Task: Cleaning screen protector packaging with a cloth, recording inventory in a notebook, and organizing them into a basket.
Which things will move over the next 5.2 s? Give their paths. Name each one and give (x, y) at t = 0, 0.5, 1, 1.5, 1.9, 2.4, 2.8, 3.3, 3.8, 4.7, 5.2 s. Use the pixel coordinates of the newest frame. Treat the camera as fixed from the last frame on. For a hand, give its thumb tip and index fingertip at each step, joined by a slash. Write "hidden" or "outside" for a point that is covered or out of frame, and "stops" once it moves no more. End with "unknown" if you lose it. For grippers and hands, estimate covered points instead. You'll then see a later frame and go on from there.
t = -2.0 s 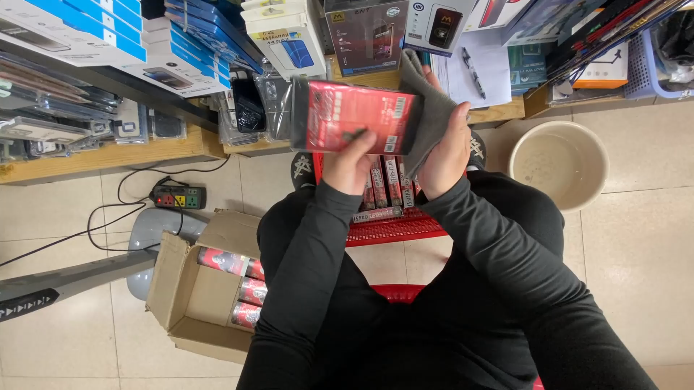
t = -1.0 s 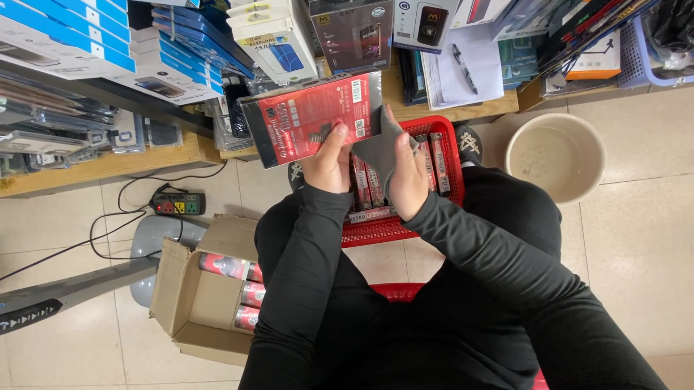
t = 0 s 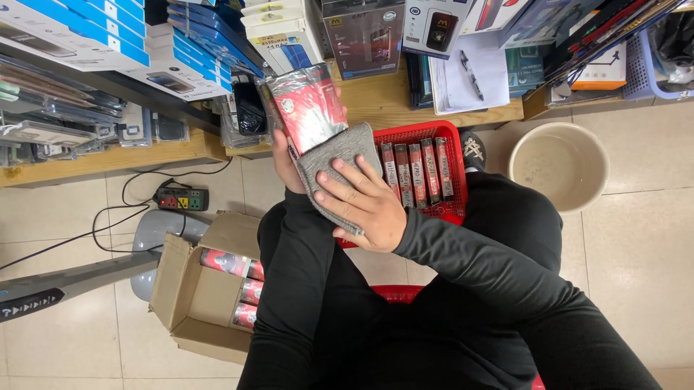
red and black screen protector package: (312, 121) (382, 168) (324, 125) (372, 184) (375, 152) (352, 147) (358, 149) (361, 140) (392, 130) (397, 132) (405, 127)
gray cleaning cloth: (338, 171) (400, 99) (350, 169) (374, 128) (429, 102) outside outside (445, 0) stops
left hand: (268, 118)/(327, 86) (366, 142)/(390, 125) (287, 111)/(330, 91) (347, 130)/(369, 113) (365, 136)/(375, 111) (330, 118)/(328, 108) (331, 124)/(331, 114) (324, 125)/(353, 102) (357, 151)/(345, 123) (321, 278)/(313, 254) (334, 244)/(311, 235)
right hand: (334, 237)/(313, 197) (394, 148)/(384, 94) (356, 234)/(326, 184) (362, 173)/(357, 118) (454, 70)/(459, 87) outside outside (477, 25)/(478, 36) (411, 115)/(404, 102) (418, 116)/(411, 104) (427, 122)/(422, 110)

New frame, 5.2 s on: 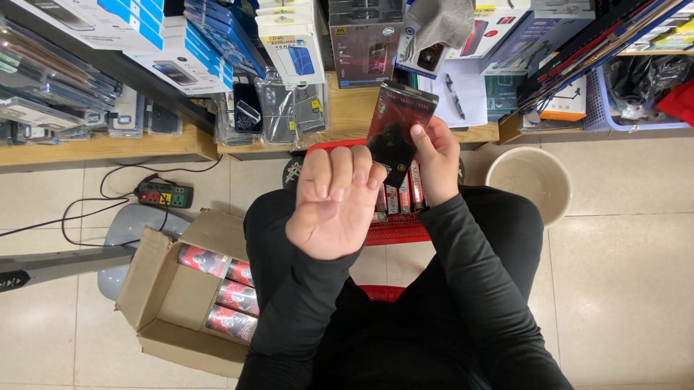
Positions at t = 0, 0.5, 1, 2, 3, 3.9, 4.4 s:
red and black screen protector package: (398, 130) (393, 125) (386, 129) (361, 145) (376, 150) (361, 175) (362, 199)
white lined notebook: (455, 95) (455, 95) (455, 95) (455, 95) (455, 95) (460, 84) (459, 240)
clear pen with gray grip: (454, 96) (454, 96) (454, 96) (454, 96) (473, 99) (500, 122) (473, 163)
left hand: (339, 208)/(318, 199) (362, 143)/(350, 141) (390, 165)/(353, 108) (373, 175)/(335, 125) (392, 161)/(354, 145) (377, 189)/(368, 167) (427, 226)/(428, 222)
right hand: (418, 126)/(414, 115) (400, 143)/(412, 130) (388, 147)/(405, 113) (433, 108)/(437, 104) (476, 121)/(473, 120) (468, 126)/(484, 122) (433, 167)/(447, 172)

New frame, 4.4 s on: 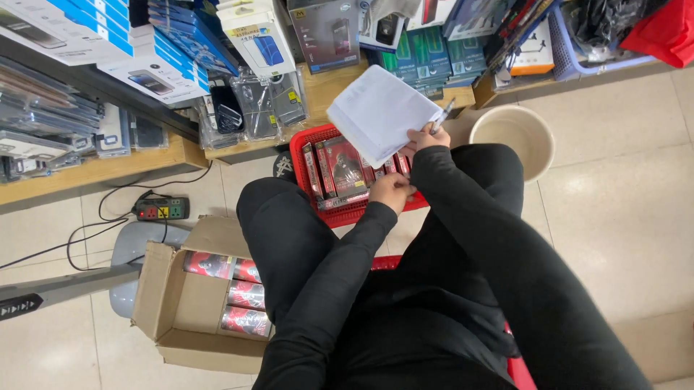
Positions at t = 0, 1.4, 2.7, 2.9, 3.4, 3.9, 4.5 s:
white lined notebook: (382, 113) (378, 306) outside (276, 318) (325, 330) outside outside
clear pen with gray grip: (442, 116) (463, 291) outside outside outside outside outside
left hand: (413, 188)/(413, 185) (361, 295)/(350, 268) (333, 344)/(286, 314) (235, 332)/(183, 341) (282, 310)/(258, 316) (339, 375)/(304, 329) (346, 355)/(310, 337)
right hand: (410, 132)/(423, 133) (441, 256)/(445, 262) (412, 286)/(427, 277) (454, 241)/(423, 227) (413, 300)/(384, 275) (423, 338)/(428, 334) (404, 328)/(413, 312)

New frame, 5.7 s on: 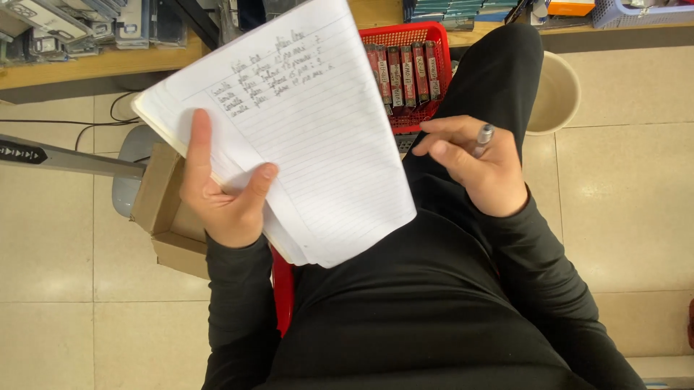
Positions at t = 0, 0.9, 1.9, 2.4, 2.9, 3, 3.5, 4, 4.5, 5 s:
white lined notebook: (291, 132) (417, 185) (421, 201) stops
clear pen with gray grip: (483, 140) (553, 209) (519, 263) (503, 264) (505, 267) (507, 268) (508, 267) (509, 262) stops
left hand: (271, 163)/(203, 116) (390, 201)/(353, 137) (404, 237)/(376, 168) (403, 237)/(376, 174) (404, 238)/(375, 175) (404, 237)/(375, 174) (403, 237)/(377, 175) (401, 235)/(374, 171) stops
right hand: (433, 142)/(422, 127) (647, 232)/(485, 185) (436, 214)/(457, 215) (430, 211)/(450, 212) (429, 211)/(450, 216) (430, 209)/(452, 217) (433, 206)/(456, 215) (434, 208)/(453, 215) (430, 200)/(450, 210) (433, 201)/(454, 210)

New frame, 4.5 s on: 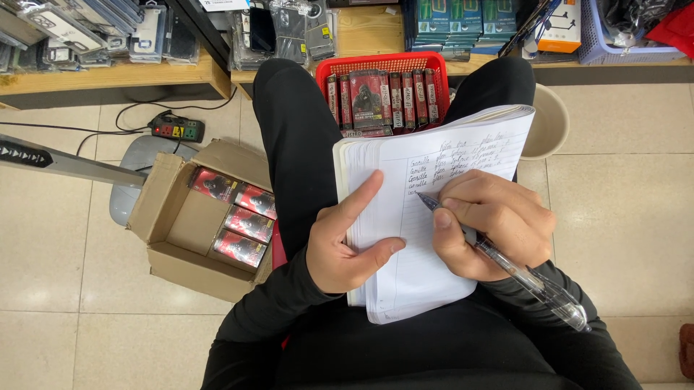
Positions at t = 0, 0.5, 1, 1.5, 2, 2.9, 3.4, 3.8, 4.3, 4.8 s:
clear pen with gray grip: (503, 261) (506, 264) (512, 260) (518, 256) (540, 237) (498, 243) (500, 245) (515, 243) (518, 244) (506, 246)
left hand: (403, 243)/(382, 177) (405, 244)/(383, 178) (405, 242)/(382, 178) (405, 242)/(382, 177) (395, 235)/(371, 168) (385, 232)/(361, 162) (387, 235)/(362, 166) stops
right hand: (437, 208)/(455, 217) (439, 208)/(459, 218) (446, 202)/(465, 217) (448, 206)/(464, 214) (476, 196)/(470, 195) (432, 195)/(447, 202) (432, 196)/(450, 205) (446, 194)/(464, 203) (441, 202)/(458, 196) (438, 198)/(456, 205)

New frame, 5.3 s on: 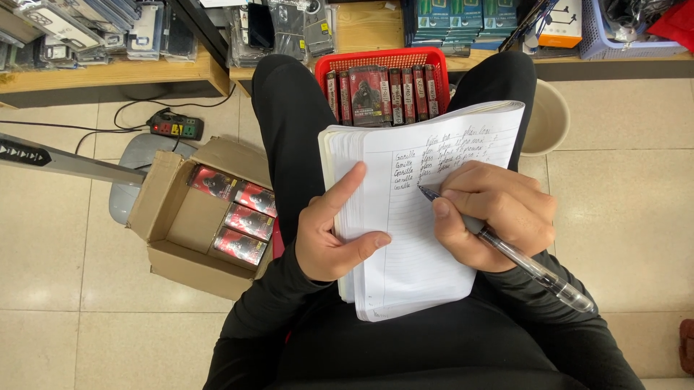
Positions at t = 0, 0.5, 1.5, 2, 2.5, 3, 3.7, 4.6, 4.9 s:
clear pen with gray grip: (506, 249) (509, 247) (508, 245) (534, 240) (526, 233) (520, 235) stops
right hand: (434, 200)/(453, 209) (440, 194)/(462, 205) (443, 189)/(467, 207) (464, 187)/(478, 204) (457, 192)/(479, 187) (457, 188)/(472, 195) (454, 192)/(471, 201) (455, 189)/(461, 200) (456, 186)/(462, 200)

